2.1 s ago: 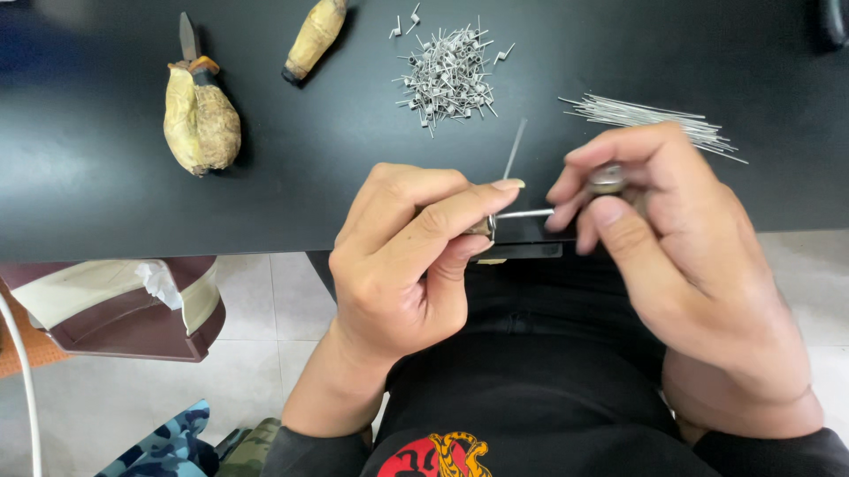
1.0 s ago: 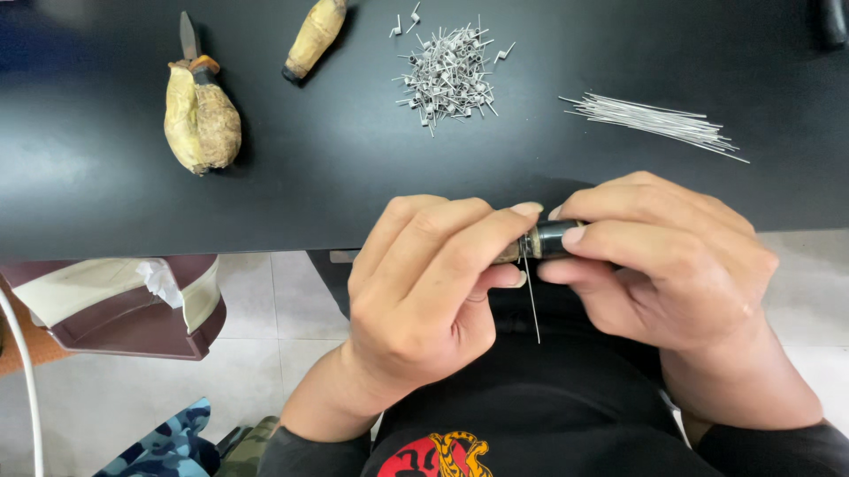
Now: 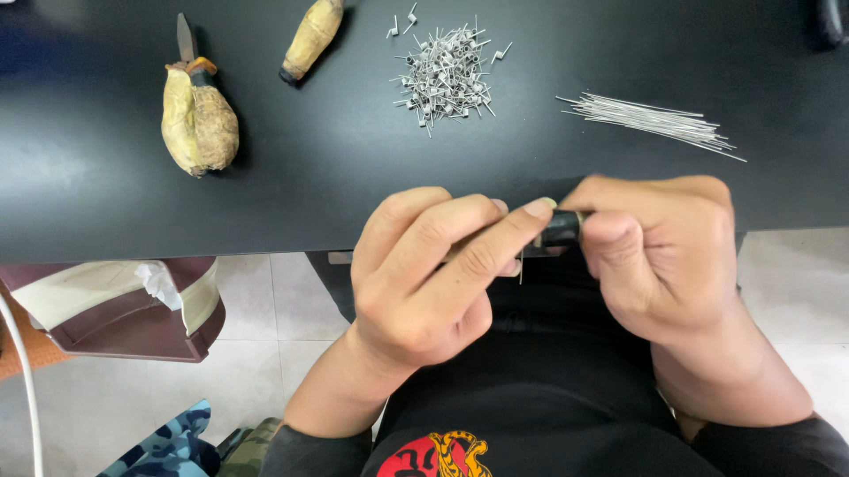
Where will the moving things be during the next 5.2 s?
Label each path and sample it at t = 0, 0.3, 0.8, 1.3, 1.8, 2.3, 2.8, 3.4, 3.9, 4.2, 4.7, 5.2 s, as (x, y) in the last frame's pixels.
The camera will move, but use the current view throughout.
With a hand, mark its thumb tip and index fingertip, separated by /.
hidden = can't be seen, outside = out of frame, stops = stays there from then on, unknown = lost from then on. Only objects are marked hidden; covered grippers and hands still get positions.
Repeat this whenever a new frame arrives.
wooden-handled mandrel with metal pin: (501, 241) (497, 241) (500, 231) (500, 224) (466, 199) (414, 136) (464, 214) (494, 267) (505, 272) (490, 232) (500, 241) (504, 237)
black cylindrical winding tool: (562, 228) (554, 226) (555, 222) (566, 214) (584, 172) (632, 176) (684, 180) (652, 187) (625, 193) (608, 197) (554, 237) (555, 231)
thin metal wire: (521, 265) (524, 242) (524, 245) (524, 229) (498, 188) hidden hidden hidden hidden hidden hidden hidden
thin metal wire: hidden hidden hidden hidden hidden hidden hidden (533, 282) (543, 271) (507, 155) (529, 191) (538, 288)
left hand: (496, 216)/(540, 202) (486, 236)/(500, 223) (489, 230)/(506, 217) (500, 232)/(492, 218) (478, 208)/(448, 190) (439, 131)/(418, 117) (469, 219)/(495, 161) (497, 275)/(547, 204) (505, 286)/(548, 232) (477, 234)/(511, 191) (504, 234)/(528, 214) (497, 244)/(497, 234)
right hand: (600, 222)/(576, 264) (553, 234)/(558, 204) (572, 229)/(566, 199) (556, 230)/(551, 191) (574, 172)/(539, 139) (616, 115)/(627, 127) (604, 138)/(615, 164) (549, 255)/(546, 278) (563, 241)/(570, 257) (595, 209)/(615, 174) (571, 226)/(548, 259) (572, 209)/(567, 213)

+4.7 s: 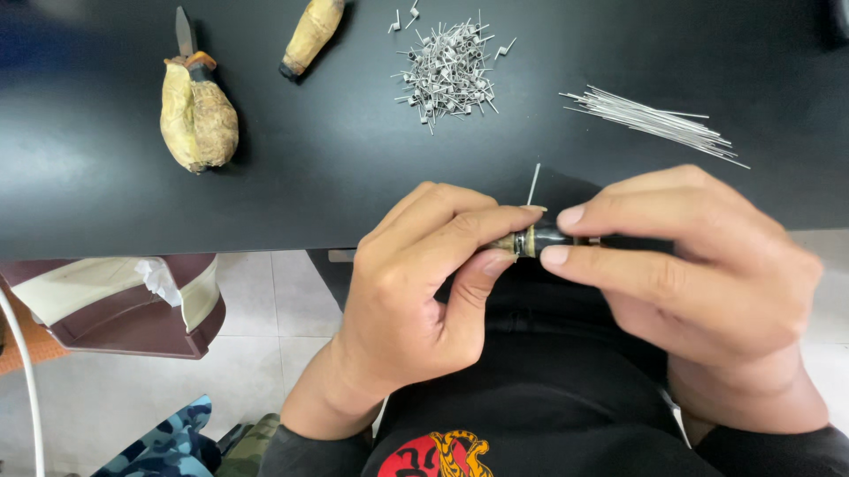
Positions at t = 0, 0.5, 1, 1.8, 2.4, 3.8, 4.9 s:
wooden-handled mandrel with metal pin: (501, 244) (506, 241) (504, 240) (501, 227) (505, 233) (401, 141) (496, 270)
black cylindrical winding tool: (557, 240) (558, 233) (554, 229) (558, 220) (559, 221) hidden hidden
thin metal wire: (532, 193) (540, 292) (517, 272) (517, 202) (524, 224) hidden hidden
left hand: (506, 238)/(531, 217) (499, 248)/(499, 237) (485, 212)/(532, 207) (492, 237)/(489, 227) (486, 210)/(516, 212) (415, 132)/(398, 113) (498, 268)/(544, 201)
right hand: (574, 229)/(551, 262) (576, 212)/(570, 215) (555, 204)/(561, 222) (579, 228)/(567, 216) (597, 215)/(590, 245) (624, 112)/(635, 124) (570, 217)/(544, 268)

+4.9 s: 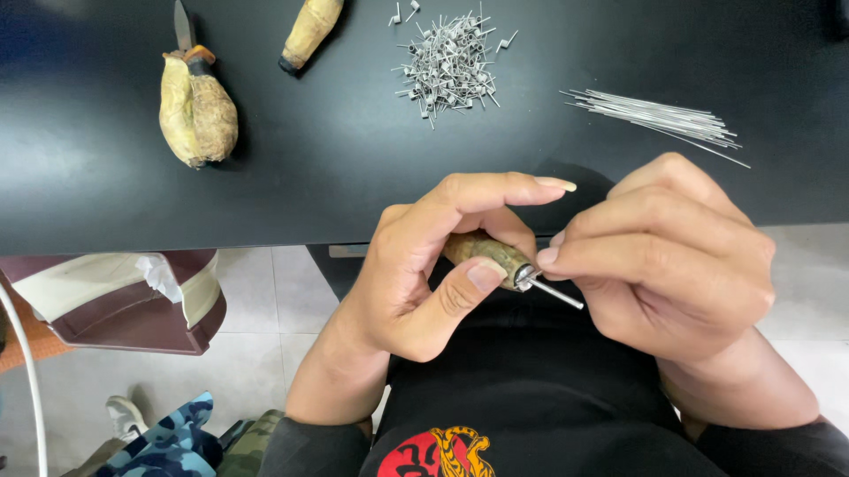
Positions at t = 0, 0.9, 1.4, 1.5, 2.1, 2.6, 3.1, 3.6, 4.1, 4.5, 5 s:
wooden-handled mandrel with metal pin: (497, 261) (491, 219) (504, 239) (511, 242) (500, 246) (519, 240) (509, 221) (504, 214) (506, 207) (474, 197) (394, 145)
black cylindrical winding tool: hidden (593, 205) (553, 235) (559, 233) (577, 235) (573, 227) (565, 212) (564, 205) (569, 197) (580, 176) (692, 145)
thin metal wire: (536, 273) (513, 146) (530, 184) (533, 258) hidden hidden (523, 191) (525, 194) (527, 203) (512, 187) hidden
left hand: (500, 259)/(547, 191) (482, 214)/(516, 177) (506, 239)/(527, 208) (511, 242)/(534, 201) (515, 220)/(557, 209) (502, 210)/(535, 217) (504, 217)/(499, 221) (493, 208)/(493, 212) (504, 193)/(499, 212) (493, 206)/(468, 170) (420, 123)/(402, 122)
right hand: (573, 209)/(546, 261) (576, 215)/(596, 185) (581, 221)/(549, 250) (559, 242)/(571, 234) (615, 226)/(586, 269) (614, 210)/(627, 256) (589, 227)/(571, 209) (575, 221)/(563, 192) (569, 200)/(556, 193) (562, 173)/(533, 137) (622, 103)/(635, 114)

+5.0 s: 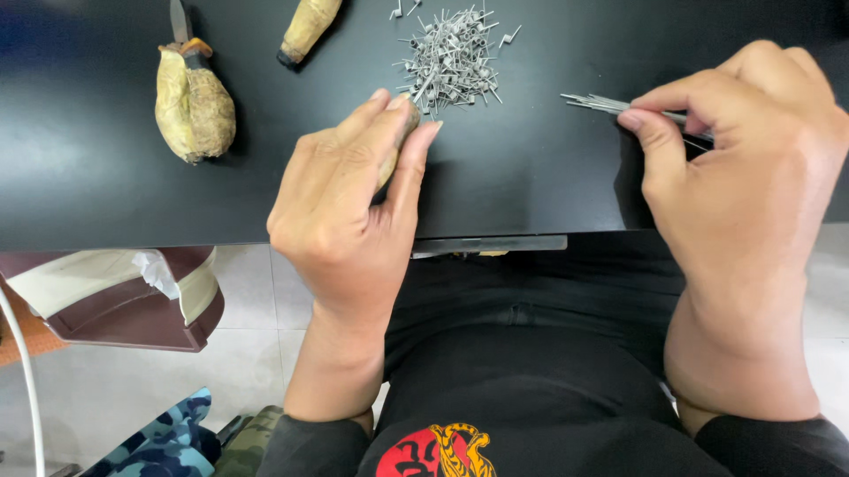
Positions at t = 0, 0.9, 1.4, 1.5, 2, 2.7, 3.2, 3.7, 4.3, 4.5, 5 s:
wooden-handled mandrel with metal pin: (398, 139) (509, 263) (512, 256) (514, 255) (496, 217) (512, 234) (517, 235) (516, 222) (512, 223) (510, 216) (515, 211)
black cylindrical winding tool: (698, 140) (691, 172) (686, 198) (684, 204) (597, 201) (569, 227) (570, 220) (572, 210) (565, 211) (570, 208) (577, 201)
thin metal wire: hidden (547, 275) (547, 255) (576, 183) (522, 153) (556, 275) (531, 256) (529, 244) (526, 232) (532, 197) (537, 207)
left hand: (424, 116)/(407, 115) (514, 266)/(561, 191) (528, 268)/(560, 220) (506, 246)/(556, 222) (488, 214)/(521, 181) (511, 226)/(502, 239) (513, 218)/(543, 197) (496, 190)/(545, 184) (492, 190)/(540, 184) (498, 203)/(496, 220) (509, 206)/(509, 210)
right hand: (628, 98)/(641, 109) (563, 225)/(556, 264) (563, 227)/(571, 238) (605, 210)/(644, 173) (590, 190)/(595, 213) (581, 230)/(576, 204) (589, 178)/(586, 209) (542, 248)/(591, 170) (547, 190)/(573, 191) (586, 219)/(562, 196) (577, 210)/(558, 193)

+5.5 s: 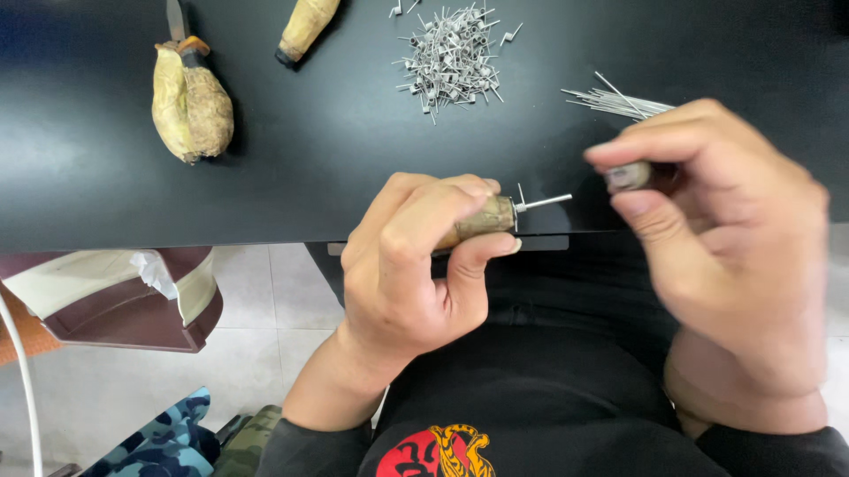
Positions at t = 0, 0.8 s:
wooden-handled mandrel with metal pin: (484, 219) (403, 129)
left hand: (499, 235)/(467, 202) (422, 120)/(406, 109)
right hand: (611, 172)/(601, 158) (622, 94)/(635, 115)

